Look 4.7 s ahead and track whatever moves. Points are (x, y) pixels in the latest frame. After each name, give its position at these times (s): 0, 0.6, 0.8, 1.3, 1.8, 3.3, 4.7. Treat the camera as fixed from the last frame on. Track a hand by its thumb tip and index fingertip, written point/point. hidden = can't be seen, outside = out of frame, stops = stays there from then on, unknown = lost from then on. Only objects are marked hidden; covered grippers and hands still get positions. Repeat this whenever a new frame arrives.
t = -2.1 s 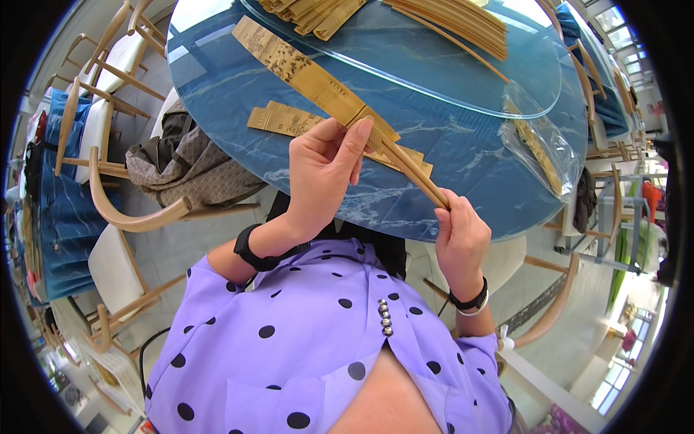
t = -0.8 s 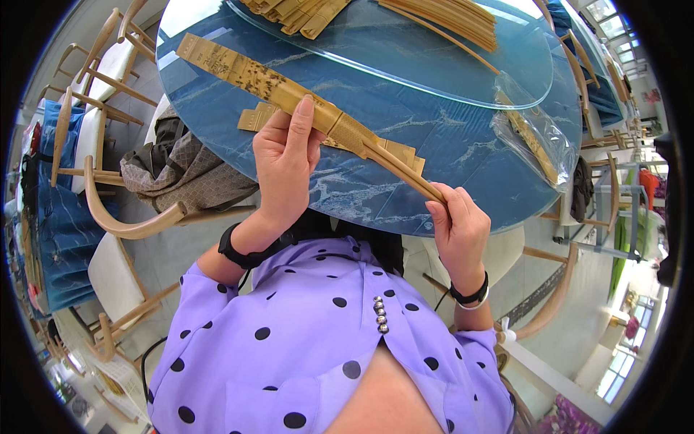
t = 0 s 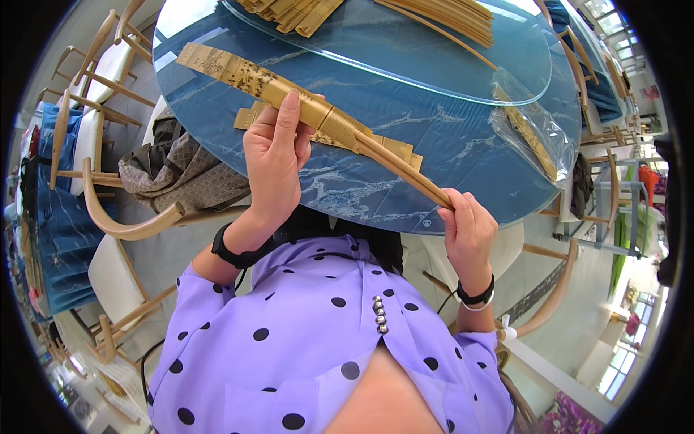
printed brown paper chopstick sleeve: (271, 90) (281, 86) (277, 86) (271, 91) (267, 87) (301, 91) (321, 111)
pair of wooden chopsticks: (385, 158) (399, 175) (402, 176) (396, 168) (396, 166) (427, 185) (436, 199)
left hand: (288, 95)/(313, 105) (300, 102)/(330, 109) (292, 95)/(325, 100) (277, 91)/(307, 99) (284, 94)/(313, 99) (310, 99)/(334, 99) (305, 98)/(333, 104)
right hand: (432, 205)/(445, 188) (436, 214)/(435, 216) (441, 215)/(435, 220) (462, 195)/(434, 183) (453, 196)/(430, 187) (454, 202)/(437, 194) (450, 204)/(432, 196)

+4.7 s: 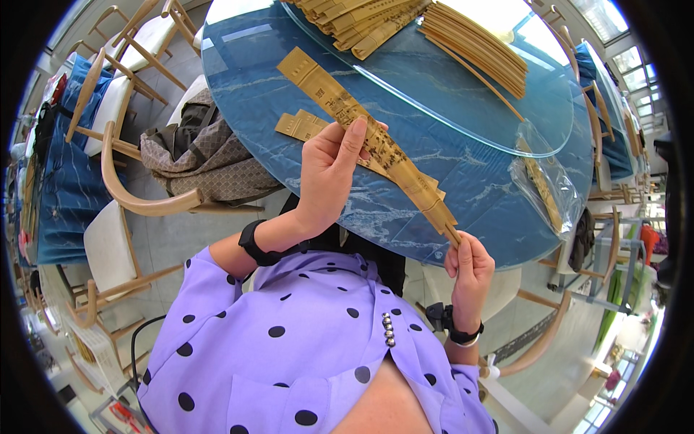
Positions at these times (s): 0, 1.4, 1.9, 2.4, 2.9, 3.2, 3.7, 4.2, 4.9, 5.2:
printed brown paper chopstick sleeve: (371, 135) (374, 138) (375, 137) (380, 150) (374, 150) (375, 150) (376, 145) (383, 155) (367, 151) (369, 160)
pair of wooden chopsticks: (452, 234) (454, 238) (457, 240) (455, 242) (454, 244) (455, 244) (459, 242) (445, 244) (419, 248) hidden
left hand: (360, 120)/(382, 131) (356, 128)/(369, 155) (356, 125)/(367, 138) (357, 122)/(388, 138) (354, 124)/(384, 140) (355, 126)/(387, 142) (341, 120)/(377, 139) (353, 130)/(388, 149) (357, 107)/(373, 144) (363, 111)/(375, 145)
right hand: (464, 240)/(449, 231) (462, 241)/(449, 232) (465, 242)/(450, 233) (462, 242)/(445, 235) (464, 242)/(451, 267) (464, 241)/(451, 267) (467, 241)/(454, 265) (463, 241)/(448, 267) (408, 260)/(426, 249) (400, 276)/(409, 262)

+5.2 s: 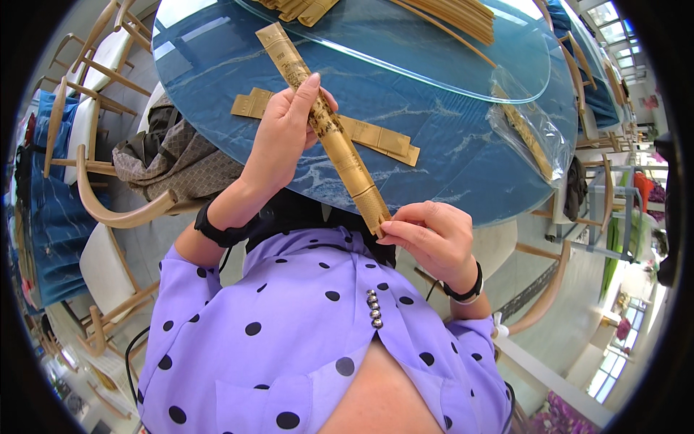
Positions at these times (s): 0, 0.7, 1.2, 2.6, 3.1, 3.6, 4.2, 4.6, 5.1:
printed brown paper chopstick sleeve: (325, 125) (337, 127) (339, 133) outside hidden hidden hidden hidden hidden
pair of wooden chopsticks: (447, 29) (447, 29) (447, 29) (447, 29) (433, 25) (427, 38) (435, 52) (437, 60) (444, 58)
left hand: (311, 75)/(331, 109) (337, 90)/(348, 128) (343, 94)/(349, 129) outside (284, 62)/(287, 38) (300, 158)/(302, 143) (307, 164)/(309, 155) stops
right hand: (381, 244)/(387, 227) (376, 245)/(374, 234) (369, 236)/(367, 229) (441, 124)/(447, 110) (431, 28)/(441, 22) (430, 45)/(439, 40) (444, 53)/(449, 54) (437, 66)/(440, 59) (451, 62)/(455, 60)

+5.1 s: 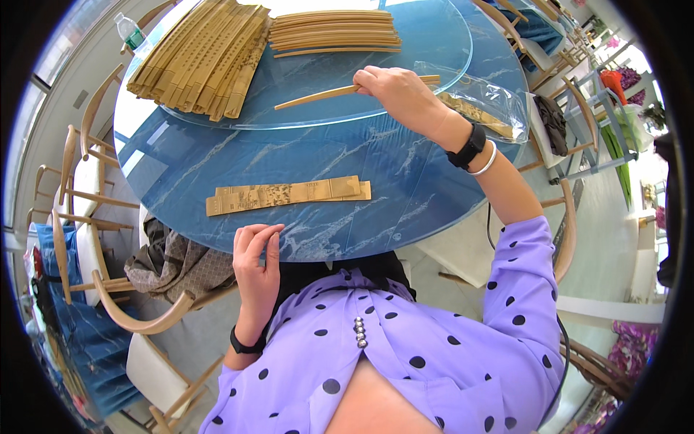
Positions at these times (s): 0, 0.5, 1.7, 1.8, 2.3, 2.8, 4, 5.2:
pair of wooden chopsticks: (356, 89) (415, 108) (422, 183) (422, 185) (423, 202) (419, 205) (428, 189) (367, 156)
left hand: (276, 235)/(279, 229) (298, 233)/(298, 225) (319, 200)/(320, 180) (314, 200)/(316, 180) (319, 203)/(323, 184) (327, 220)/(336, 242) (328, 196)/(325, 173) (335, 199)/(332, 176)
right hand: (364, 89)/(366, 85) (406, 135)/(417, 140) (399, 189)/(426, 192) (393, 193)/(422, 191) (382, 218)/(412, 205) (370, 235)/(401, 219) (413, 193)/(433, 195) (354, 185)/(346, 177)

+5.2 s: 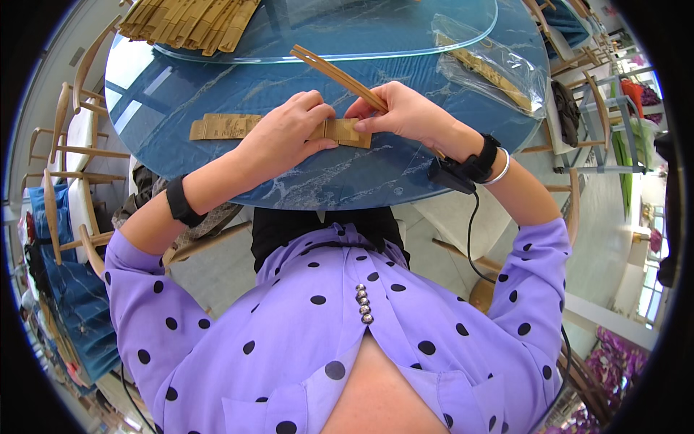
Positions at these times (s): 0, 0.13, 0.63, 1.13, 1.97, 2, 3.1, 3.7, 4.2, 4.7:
pair of wooden chopsticks: (374, 100) (375, 99) (384, 98) (364, 113) (364, 128) (364, 128) (426, 133) (415, 140) (390, 163) (378, 162)
printed brown paper chopstick sleeve: (280, 128) (280, 128) (277, 126) (259, 161) (263, 155) (262, 156) (242, 151) (245, 147) (235, 136) (253, 111)
left hand: (333, 143)/(332, 117) (333, 144)/(332, 118) (326, 139)/(323, 111) (342, 183)/(327, 142) (344, 184)/(329, 158) (345, 183)/(329, 157) (323, 157)/(300, 133) (326, 161)/(307, 134) (313, 163)/(260, 136) (289, 145)/(308, 154)
right hand: (356, 130)/(348, 121) (355, 129)/(347, 118) (353, 118)/(357, 113) (342, 153)/(337, 155) (341, 169)/(346, 165) (342, 168)/(347, 164) (409, 148)/(427, 125) (396, 154)/(415, 137) (375, 171)/(390, 157) (369, 169)/(380, 158)

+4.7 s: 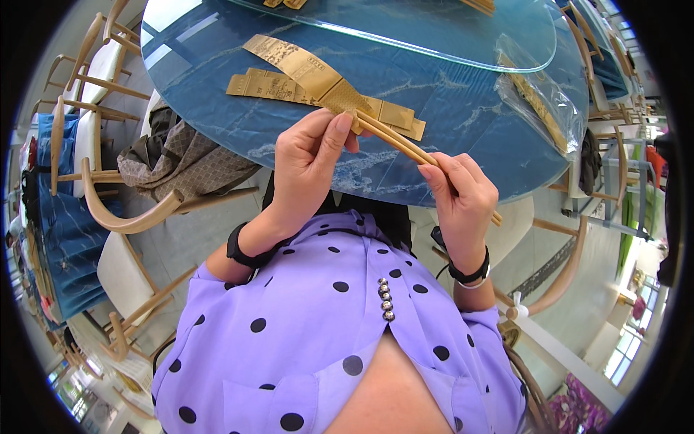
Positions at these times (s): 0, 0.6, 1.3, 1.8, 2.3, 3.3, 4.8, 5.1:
pair of wooden chopsticks: (427, 161) (416, 165) (408, 161) (406, 160) (406, 159) (404, 154) (397, 166) (398, 167)
printed brown paper chopstick sleeve: (310, 74) (311, 76) (308, 79) (311, 85) (321, 87) (293, 84) stops
left hand: (346, 119)/(360, 133) (360, 125)/(366, 141) (342, 106)/(373, 110) (346, 110)/(373, 115) (348, 108)/(373, 113) (326, 97)/(345, 102) (325, 104)/(353, 115) (315, 97)/(344, 108)
right hand: (418, 166)/(430, 158) (407, 170)/(422, 155) (400, 168)/(416, 154) (398, 168)/(415, 155) (398, 168)/(414, 154) (399, 168)/(410, 148) (411, 193)/(416, 167) (412, 194)/(417, 167)

